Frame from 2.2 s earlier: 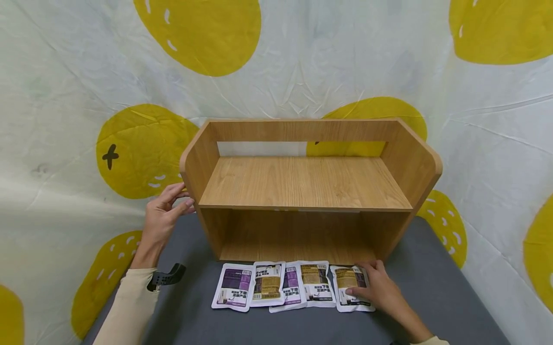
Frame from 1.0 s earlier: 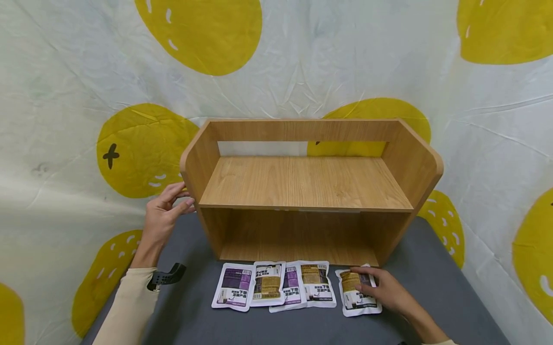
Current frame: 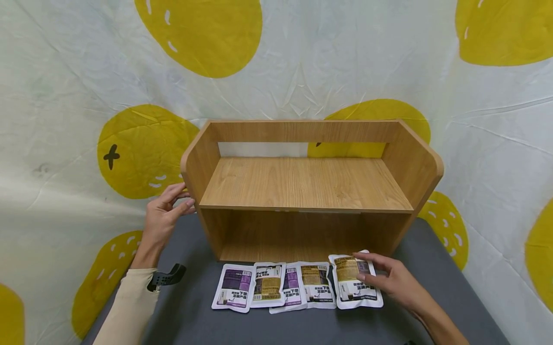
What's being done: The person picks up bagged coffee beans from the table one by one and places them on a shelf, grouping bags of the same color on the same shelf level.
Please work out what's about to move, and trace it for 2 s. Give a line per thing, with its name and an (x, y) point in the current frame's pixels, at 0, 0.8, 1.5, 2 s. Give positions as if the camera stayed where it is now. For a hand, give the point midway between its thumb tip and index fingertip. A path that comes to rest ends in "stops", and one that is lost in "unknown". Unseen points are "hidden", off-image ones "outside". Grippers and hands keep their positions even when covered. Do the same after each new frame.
white and gold coffee bag: (355, 281) (349, 260) (334, 234) (318, 213)
right hand: (362, 267) (360, 250) (347, 221) (332, 201)

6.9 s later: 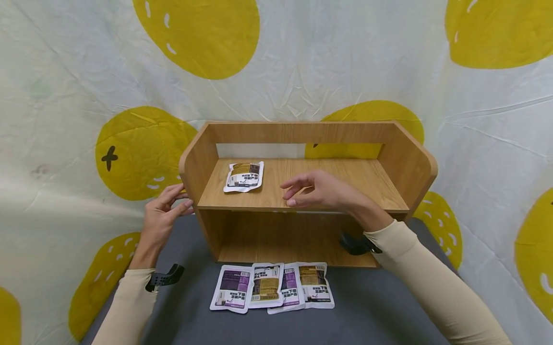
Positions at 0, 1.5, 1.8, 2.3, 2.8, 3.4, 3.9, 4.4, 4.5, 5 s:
right hand: (290, 197) (319, 249) (322, 254) (323, 261) (324, 265) (323, 272) (320, 282) stops

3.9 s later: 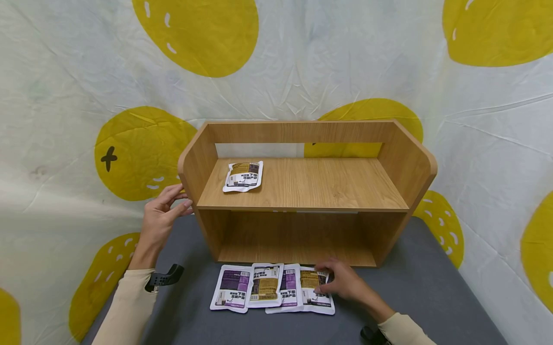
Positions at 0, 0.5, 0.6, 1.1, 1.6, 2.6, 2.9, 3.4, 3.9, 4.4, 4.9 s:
white and gold coffee bag: (315, 289) (316, 291) (316, 291) (315, 292) (319, 290) (329, 278) (326, 275) (323, 269) (319, 258) (315, 239) (312, 212)
right hand: (320, 282) (320, 284) (320, 284) (319, 281) (319, 278) (332, 268) (331, 264) (330, 260) (327, 247) (325, 227) (325, 201)

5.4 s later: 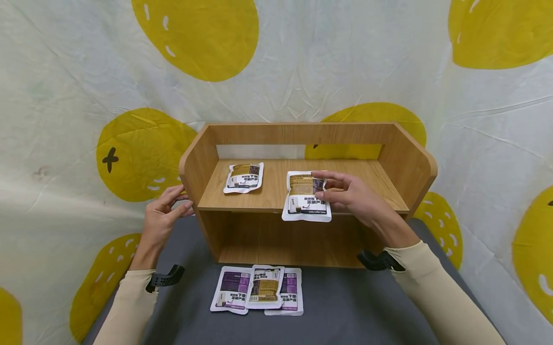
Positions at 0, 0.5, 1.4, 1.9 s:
white and gold coffee bag: (307, 196) (299, 185) (296, 178) (294, 177)
right hand: (320, 185) (313, 174) (308, 168) (306, 169)

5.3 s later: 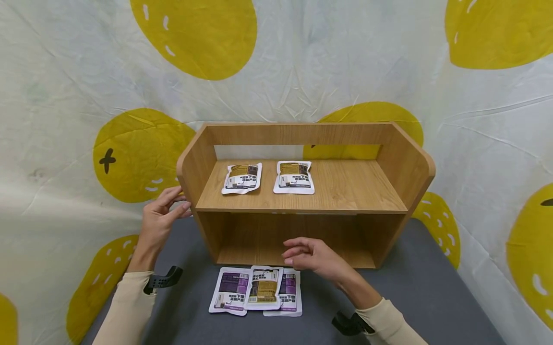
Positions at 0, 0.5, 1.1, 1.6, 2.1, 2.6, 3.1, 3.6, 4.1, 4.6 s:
right hand: (291, 254) (289, 262) (287, 268) (282, 273) (275, 276) (270, 279) (266, 283) (265, 288) (265, 288) (269, 284)

